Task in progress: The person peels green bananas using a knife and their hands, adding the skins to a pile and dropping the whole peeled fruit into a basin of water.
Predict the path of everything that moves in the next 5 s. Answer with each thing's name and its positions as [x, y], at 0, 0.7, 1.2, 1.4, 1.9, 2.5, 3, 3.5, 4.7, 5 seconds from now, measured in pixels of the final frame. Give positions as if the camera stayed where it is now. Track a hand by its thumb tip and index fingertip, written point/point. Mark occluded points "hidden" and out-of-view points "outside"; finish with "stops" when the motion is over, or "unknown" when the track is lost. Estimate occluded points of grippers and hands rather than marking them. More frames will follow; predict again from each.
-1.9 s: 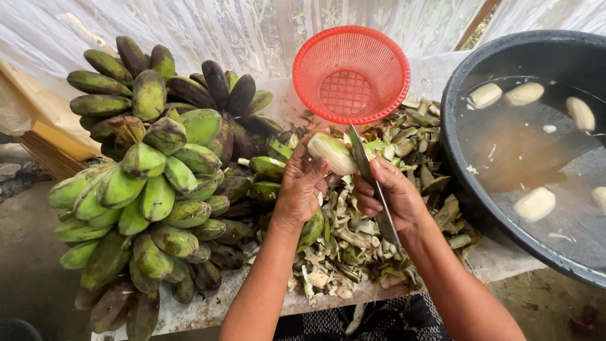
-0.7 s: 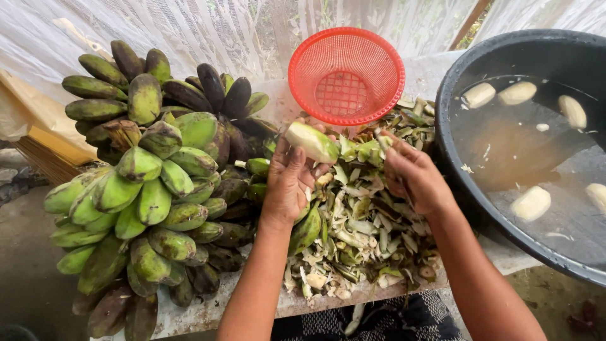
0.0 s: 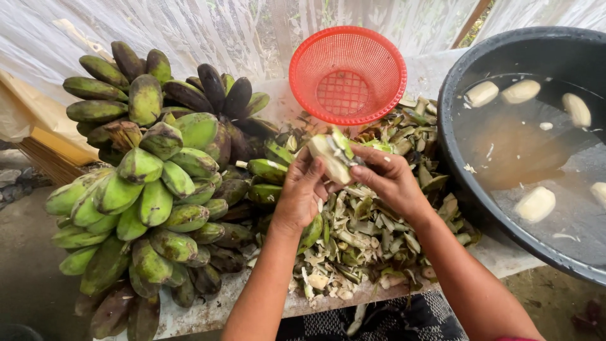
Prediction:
green banana being peeled: [330, 157] [322, 152] [326, 153] [330, 156] [339, 163] [343, 166] [323, 152] [323, 155] [327, 154] [332, 157]
steel kitchen knife: [360, 164] [356, 179] [360, 192] [365, 187] [420, 174] [383, 183] [354, 186] [353, 182] [360, 193] [369, 190]
left hand: [314, 157]/[323, 135] [312, 158]/[314, 133] [319, 160]/[316, 136] [321, 163]/[318, 135] [329, 162]/[338, 139] [339, 166]/[344, 139] [311, 154]/[318, 129] [313, 153]/[322, 131] [322, 160]/[321, 128] [326, 164]/[324, 132]
right hand: [357, 171]/[350, 149] [340, 191]/[339, 145] [348, 174]/[343, 154] [371, 166]/[357, 160] [419, 138]/[415, 119] [376, 154]/[357, 145] [351, 195]/[355, 146] [349, 197]/[344, 164] [351, 179]/[343, 151] [374, 162]/[362, 162]

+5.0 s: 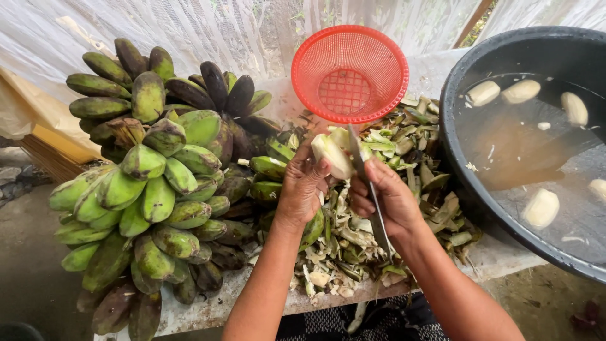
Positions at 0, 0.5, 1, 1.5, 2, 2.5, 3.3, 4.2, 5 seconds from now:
green banana being peeled: [332, 156] [332, 160] [342, 169] [343, 163] [345, 170] [329, 159] [328, 159] [324, 157] [322, 155]
steel kitchen knife: [369, 189] [378, 169] [365, 176] [361, 177] [390, 188] [369, 158] [370, 153] [357, 160] [334, 189]
left hand: [326, 163]/[325, 132] [325, 168]/[328, 140] [338, 178]/[336, 147] [334, 170]/[338, 146] [334, 172]/[344, 147] [316, 144]/[336, 131] stops
right hand: [374, 162]/[362, 162] [375, 180]/[384, 143] [363, 171]/[352, 145] [355, 187]/[348, 151] [387, 160]/[371, 144] [370, 163]/[371, 164] [364, 157]/[373, 162] [352, 160]/[358, 158] [332, 188]/[339, 185]

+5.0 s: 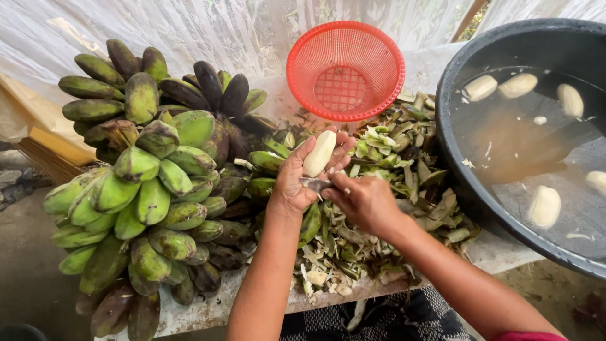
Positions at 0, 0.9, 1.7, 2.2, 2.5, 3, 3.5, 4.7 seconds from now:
green banana being peeled: [319, 153] [325, 156] [327, 155] [328, 159] [326, 160] [329, 162] [328, 167] [325, 163]
steel kitchen knife: [331, 187] [354, 156] [363, 147] [364, 145] [349, 173] [365, 151] [360, 182] [348, 198]
right hand: [329, 186]/[336, 183] [345, 157]/[352, 157] [353, 151]/[362, 156] [356, 146]/[364, 151] [337, 183]/[349, 180] [357, 154]/[368, 153] [346, 187]/[361, 181] [336, 202]/[344, 199]

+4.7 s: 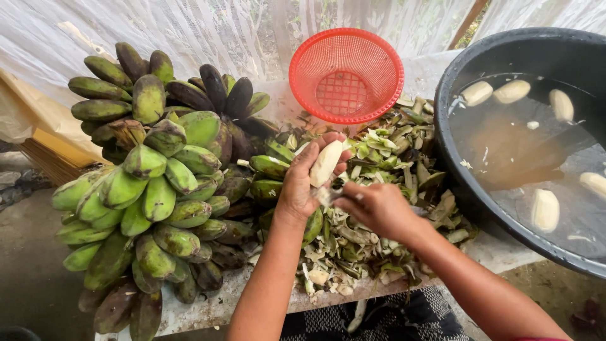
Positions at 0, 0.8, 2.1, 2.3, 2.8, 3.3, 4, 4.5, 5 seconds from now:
steel kitchen knife: [348, 198] [356, 185] [354, 171] [349, 171] [349, 178] [362, 159] [352, 174] [347, 197] [339, 184]
left hand: [313, 144]/[333, 138] [330, 149]/[337, 136] [311, 142]/[330, 133] stops
right hand: [337, 202]/[344, 199] [346, 191]/[351, 194] [344, 179]/[352, 187] [342, 178]/[355, 177] [342, 183]/[354, 186] [357, 161]/[362, 173] [344, 180]/[350, 185] [337, 199]/[347, 196] [334, 187]/[347, 187]

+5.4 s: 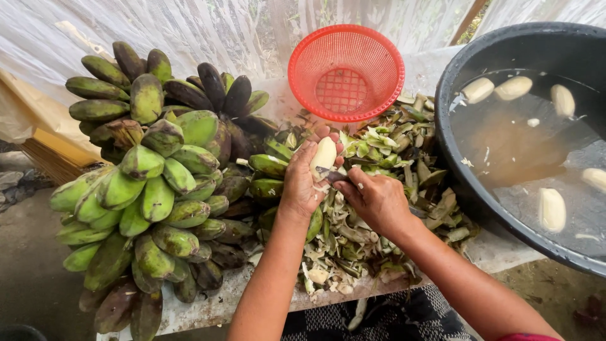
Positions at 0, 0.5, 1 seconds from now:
steel kitchen knife: [344, 178] [359, 164] [358, 158]
left hand: [312, 143]/[324, 131] [317, 145]/[331, 139] [307, 138]/[336, 144]
right hand: [339, 185]/[355, 182] [351, 174]/[354, 177] [355, 161]/[361, 173]

